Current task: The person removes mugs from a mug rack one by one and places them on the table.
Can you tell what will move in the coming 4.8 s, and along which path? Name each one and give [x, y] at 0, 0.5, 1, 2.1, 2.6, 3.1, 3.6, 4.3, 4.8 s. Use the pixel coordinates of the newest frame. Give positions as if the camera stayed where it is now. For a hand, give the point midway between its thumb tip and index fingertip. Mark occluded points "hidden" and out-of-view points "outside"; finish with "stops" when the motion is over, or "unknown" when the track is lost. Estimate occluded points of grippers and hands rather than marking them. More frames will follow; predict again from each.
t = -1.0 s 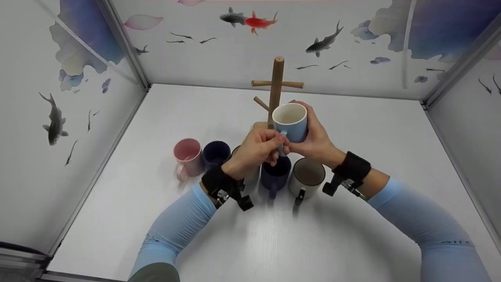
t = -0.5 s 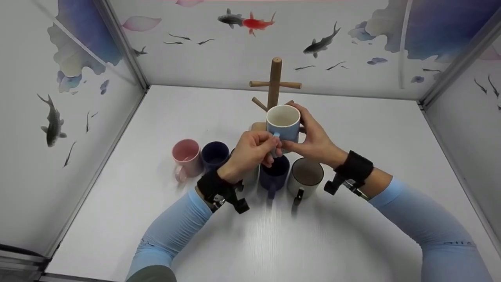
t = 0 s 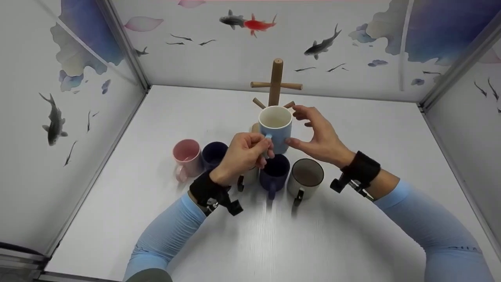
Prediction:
light blue mug: [276, 129] [261, 127] [250, 124] [197, 114] [163, 116] [147, 132] [157, 149] [159, 155] hidden
left hand: [276, 148] [262, 146] [250, 143] [192, 133] [161, 135] [147, 151] [157, 163] [161, 170] unknown
right hand: [293, 126] [305, 127] [308, 129] [321, 126] [326, 123] [330, 124] [331, 124] [329, 128] unknown

